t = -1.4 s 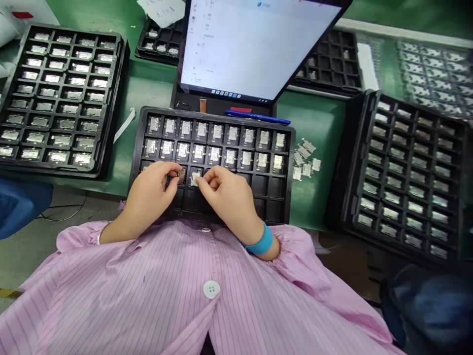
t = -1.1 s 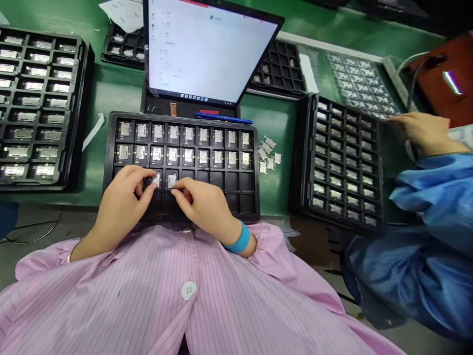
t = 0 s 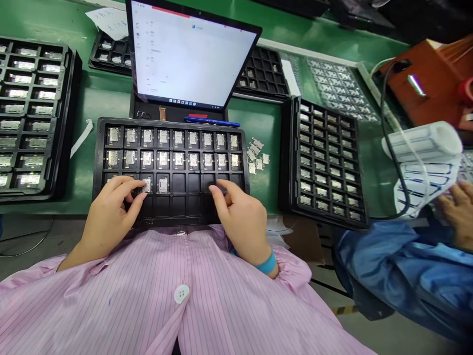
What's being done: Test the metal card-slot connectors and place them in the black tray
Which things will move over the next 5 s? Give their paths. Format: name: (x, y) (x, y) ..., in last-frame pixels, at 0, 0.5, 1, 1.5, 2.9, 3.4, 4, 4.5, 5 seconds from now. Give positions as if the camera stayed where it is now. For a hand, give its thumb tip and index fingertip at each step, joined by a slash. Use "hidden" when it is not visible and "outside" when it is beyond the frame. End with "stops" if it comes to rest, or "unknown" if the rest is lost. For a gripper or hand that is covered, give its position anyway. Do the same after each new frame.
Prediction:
metal card-slot connector: (108, 184) (108, 184) (108, 184) (108, 185) (121, 214) (131, 214) (129, 214) (123, 214) (119, 214)
metal card-slot connector: hidden hidden (128, 185) (128, 183) (143, 213) (152, 209) (153, 208) (148, 209) (144, 210)
left hand: (142, 193)/(145, 186) (137, 194)/(140, 185) (102, 190)/(101, 178) (116, 192)/(111, 179) (142, 211)/(142, 199) (140, 202)/(152, 189) (136, 200)/(153, 191) (132, 199)/(149, 193) (130, 198)/(147, 194)
right hand: (213, 187)/(216, 184) (243, 182)/(239, 179) (154, 220)/(156, 217) (134, 185)/(131, 179) (153, 202)/(151, 173) (159, 203)/(169, 208) (161, 203)/(170, 208) (158, 203)/(166, 209) (154, 201)/(162, 209)

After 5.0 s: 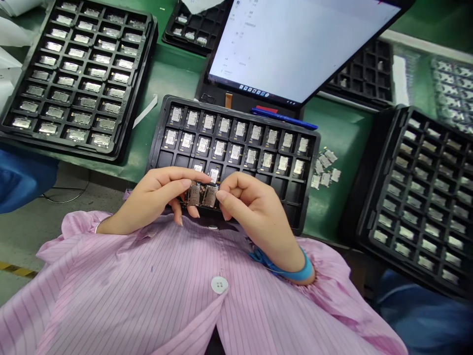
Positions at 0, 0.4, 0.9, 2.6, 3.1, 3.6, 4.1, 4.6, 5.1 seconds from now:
metal card-slot connector: (194, 194) (159, 160) (166, 162) (160, 165) stops
metal card-slot connector: (210, 196) (186, 167) (180, 170) stops
black compartment tray: (234, 163) (234, 163) (234, 163) (247, 172) (248, 174) (242, 172) (236, 171) (240, 173) (233, 171)
stack of black trays filled with connectors: (426, 194) (426, 194) (426, 194) (426, 194) (426, 194) (427, 206) (438, 207) stops
pile of loose metal connectors: (324, 169) (324, 169) (324, 169) (324, 169) (324, 169) (324, 169) (324, 169) (344, 170) (354, 163)
left hand: (195, 180)/(210, 181) (161, 157)/(164, 145) (170, 167)/(168, 156) (215, 212)/(267, 205) (215, 212)/(263, 205) (213, 216)/(252, 206) (213, 212)/(251, 206) (213, 211)/(249, 207) (219, 215)/(242, 204)
right hand: (216, 191)/(224, 201) (190, 166)/(193, 174) (289, 174)/(286, 181) (307, 177)/(289, 176) (285, 184)/(279, 167) (349, 188)/(376, 178) (274, 195)/(265, 179) (300, 186)/(315, 157) (341, 176)/(352, 155)

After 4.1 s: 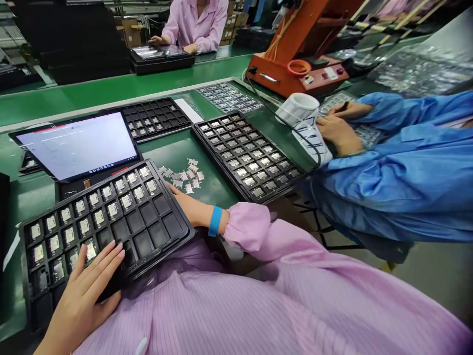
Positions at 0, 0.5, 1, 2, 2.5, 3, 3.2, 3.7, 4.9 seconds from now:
black compartment tray: (104, 235) (107, 234) (107, 234) (100, 238) (97, 240) (94, 239) stops
pile of loose metal connectors: (185, 177) (192, 171) (191, 165) (192, 171) stops
metal card-slot connector: hidden hidden hidden (206, 193) (207, 191) (203, 193) (206, 194) (158, 213) (108, 257)
left hand: (112, 280)/(122, 255) (116, 277)/(129, 253) (128, 273)/(134, 251) unknown
right hand: (164, 219)/(152, 212) (174, 200)/(165, 180) (182, 181)/(179, 166) (206, 198)/(208, 189) (203, 197)/(207, 191) (200, 195)/(208, 192) (202, 197)/(209, 194) (152, 219)/(161, 209) (104, 261)/(115, 267)

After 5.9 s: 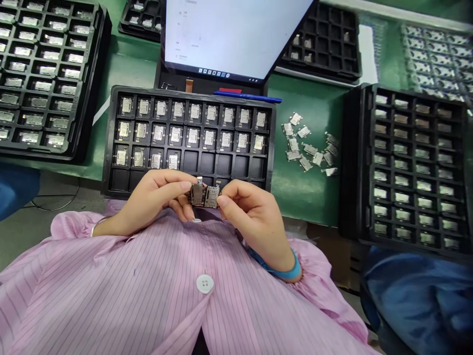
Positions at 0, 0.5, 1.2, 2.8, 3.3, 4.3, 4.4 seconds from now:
metal card-slot connector: (212, 196) (210, 196) (208, 196) hidden (189, 187) stops

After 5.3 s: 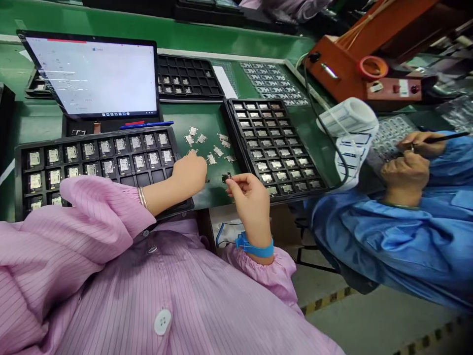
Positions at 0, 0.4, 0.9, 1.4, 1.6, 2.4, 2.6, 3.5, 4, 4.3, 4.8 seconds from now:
metal card-slot connector: hidden (198, 184) (119, 220) (97, 221) (96, 219) (103, 215) (102, 214) (99, 215) (83, 216) (25, 215) (47, 223)
metal card-slot connector: (227, 178) (211, 186) (148, 216) (130, 218) (130, 215) (128, 212) (129, 212) (125, 213) (121, 210) (104, 202) (82, 220)
left hand: (200, 174)/(200, 174) (193, 182)/(198, 183) (129, 218)/(134, 211) (109, 217)/(119, 208) (107, 215)/(118, 207) (110, 212)/(122, 205) (110, 212)/(121, 205) (107, 213)/(119, 206) (91, 213)/(102, 206) (29, 217)/(37, 207) (54, 224)/(60, 215)
right hand: (229, 179)/(230, 182) (212, 188)/(214, 197) (148, 217)/(156, 225) (132, 217)/(139, 225) (131, 213)/(137, 222) (130, 211)/(138, 220) (129, 210)/(138, 219) (126, 212)/(135, 221) (122, 209)/(131, 217) (105, 202)/(110, 210) (87, 213)/(98, 218)

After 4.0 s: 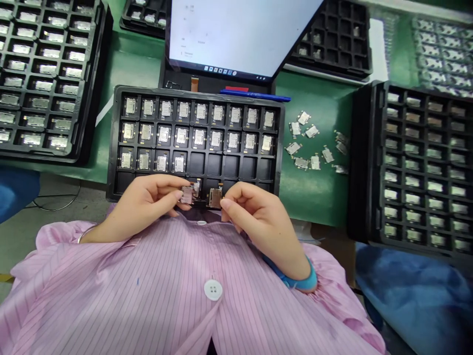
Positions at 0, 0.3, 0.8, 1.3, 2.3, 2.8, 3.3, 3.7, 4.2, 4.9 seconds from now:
metal card-slot connector: (188, 194) (125, 170) (138, 183) (147, 187) (147, 187) hidden hidden hidden hidden hidden
metal card-slot connector: (216, 197) (189, 179) (159, 187) (159, 187) hidden hidden hidden hidden hidden hidden
metal card-slot connector: hidden hidden hidden (305, 163) (206, 210) (196, 196) (196, 196) (199, 199) (198, 203) (202, 203)
metal card-slot connector: hidden hidden hidden hidden hidden (310, 167) (282, 180) (210, 200) (209, 209) (216, 207)
left hand: (188, 191)/(192, 184) (123, 172)/(125, 162) (138, 184)/(141, 175) (149, 189)/(147, 173) (215, 207)/(214, 204) (194, 196)/(210, 188) (193, 195)/(209, 189) (214, 203)/(213, 194) (211, 204)/(211, 196) (202, 200)/(214, 192)
right hand: (220, 197)/(228, 210) (193, 180)/(198, 190) (170, 183)/(181, 194) (314, 169)/(310, 163) (269, 178)/(261, 178) (303, 172)/(318, 173) (280, 182)/(284, 181) (210, 199)/(217, 203) (212, 209)/(222, 223) (219, 209)/(231, 223)

